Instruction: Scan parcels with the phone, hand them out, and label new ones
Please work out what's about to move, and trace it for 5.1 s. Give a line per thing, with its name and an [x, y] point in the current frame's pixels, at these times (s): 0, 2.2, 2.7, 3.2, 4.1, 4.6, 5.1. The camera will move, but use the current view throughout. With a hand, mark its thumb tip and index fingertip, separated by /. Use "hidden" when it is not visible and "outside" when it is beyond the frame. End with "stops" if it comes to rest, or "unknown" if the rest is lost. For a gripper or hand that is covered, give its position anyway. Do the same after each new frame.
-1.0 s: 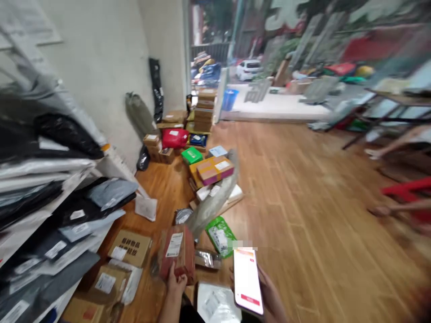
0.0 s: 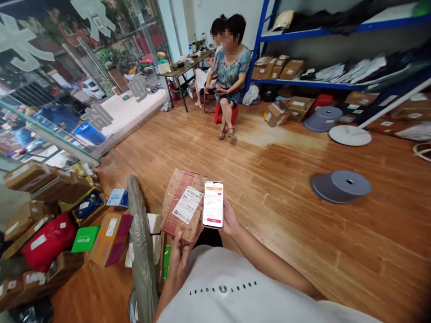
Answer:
cardboard box with red tape: [185, 205] [158, 88] hidden hidden [171, 64] stops
smartphone: [213, 205] [177, 70] [178, 60] [174, 58] [171, 56] stops
left hand: [181, 231]/[177, 225] [155, 90]/[155, 92] unknown
right hand: [220, 195]/[206, 196] [179, 67]/[175, 70] [179, 56]/[178, 61] [175, 54]/[175, 61] [168, 56]/[172, 57] stops

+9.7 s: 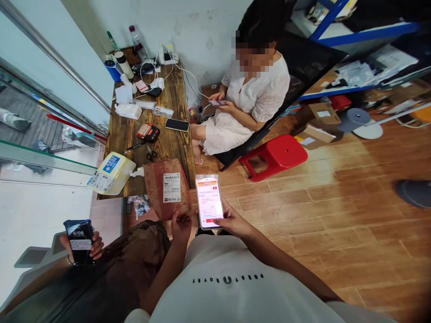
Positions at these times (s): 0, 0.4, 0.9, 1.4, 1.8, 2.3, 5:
cardboard box with red tape: [167, 188] [165, 185] [158, 173] [158, 173] hidden hidden hidden
smartphone: [209, 202] [212, 201] [234, 205] [363, 231] outside outside hidden
right hand: [212, 222]/[209, 193] [215, 222]/[212, 194] [242, 203]/[235, 197] [384, 217]/[357, 215] outside unknown

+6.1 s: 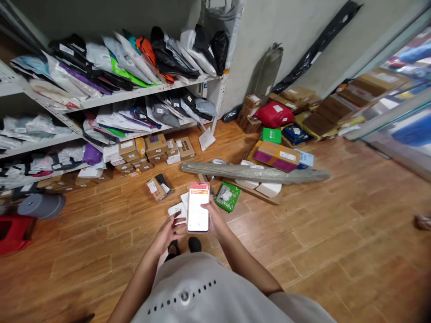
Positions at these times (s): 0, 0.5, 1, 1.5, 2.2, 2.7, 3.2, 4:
smartphone: [199, 208] [193, 207] [184, 207] [176, 206] [183, 211] [180, 214] [182, 213] [184, 213]
left hand: [173, 217]/[179, 214] [181, 207]/[190, 203] [174, 206]/[179, 201] [170, 205]/[175, 205] [180, 204]/[183, 208] [178, 211]/[180, 212] [179, 210]/[182, 211] [181, 212]/[186, 212]
right hand: [201, 206]/[201, 198] [193, 211]/[195, 198] [190, 195]/[184, 198] [175, 207]/[178, 203] [184, 207]/[183, 208] [179, 215]/[181, 211] [183, 214]/[183, 211] [184, 214]/[185, 211]

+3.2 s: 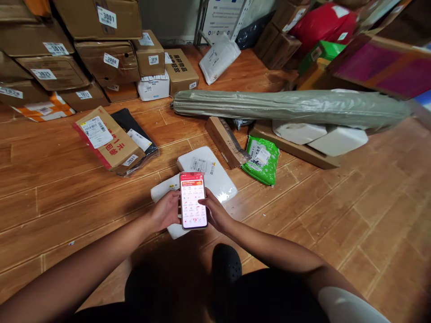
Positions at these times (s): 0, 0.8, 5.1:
smartphone: [193, 200] [200, 201] [225, 186]
left hand: [184, 193]/[194, 195] [193, 198]/[206, 196] unknown
right hand: [197, 203]/[195, 193] [199, 203]/[201, 191] [236, 180]/[223, 177]

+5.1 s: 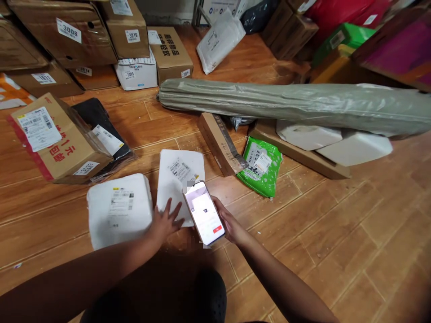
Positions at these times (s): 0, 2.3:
smartphone: [204, 214] [184, 220]
right hand: [219, 209]/[205, 197] [196, 251]/[187, 202]

